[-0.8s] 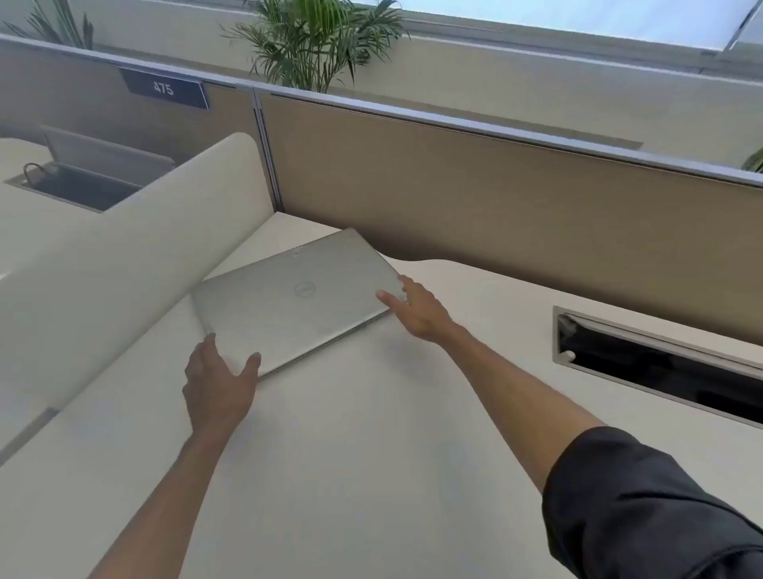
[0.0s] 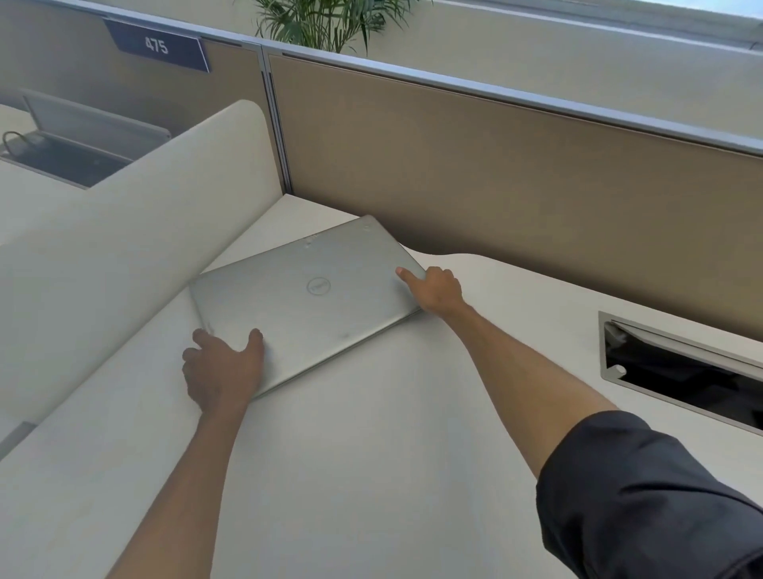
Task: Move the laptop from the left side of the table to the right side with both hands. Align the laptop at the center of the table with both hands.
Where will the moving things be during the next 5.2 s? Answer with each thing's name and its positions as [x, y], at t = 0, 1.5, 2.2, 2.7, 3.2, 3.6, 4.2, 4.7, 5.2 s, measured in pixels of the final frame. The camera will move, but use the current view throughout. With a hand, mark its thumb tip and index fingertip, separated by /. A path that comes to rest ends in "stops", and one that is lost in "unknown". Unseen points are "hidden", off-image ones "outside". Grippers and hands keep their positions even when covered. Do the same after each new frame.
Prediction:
silver Dell laptop: [318, 286] [446, 446] [541, 576] outside outside outside outside outside outside
left hand: [255, 333]/[206, 345] [338, 501]/[301, 531] outside outside outside outside outside [458, 578]/outside [465, 562]/[391, 569]
right hand: [400, 268]/[426, 283] [556, 419]/[573, 438] [670, 542]/[686, 574] [696, 575]/outside outside outside outside outside outside

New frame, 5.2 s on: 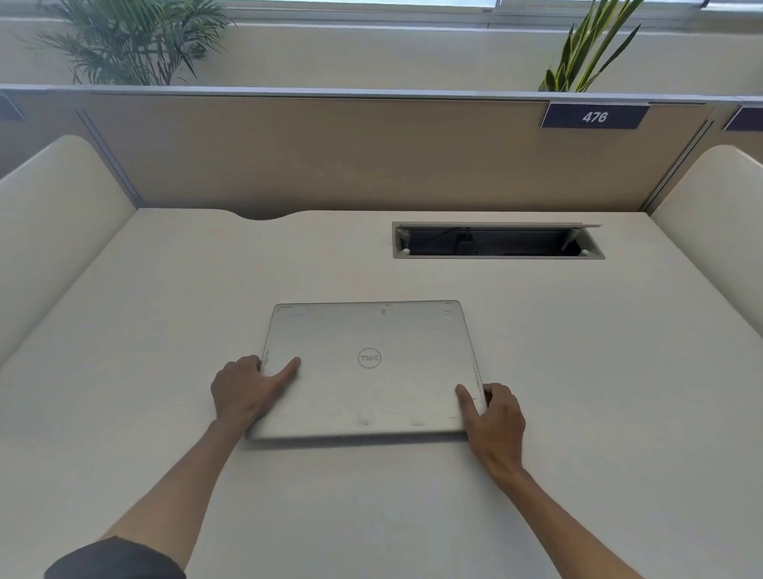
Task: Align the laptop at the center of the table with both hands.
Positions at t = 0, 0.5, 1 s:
left hand: [296, 360]/[257, 387] [299, 360]/[261, 385] [296, 364]/[265, 362]
right hand: [462, 390]/[478, 402] [463, 396]/[480, 403] [448, 393]/[460, 361]

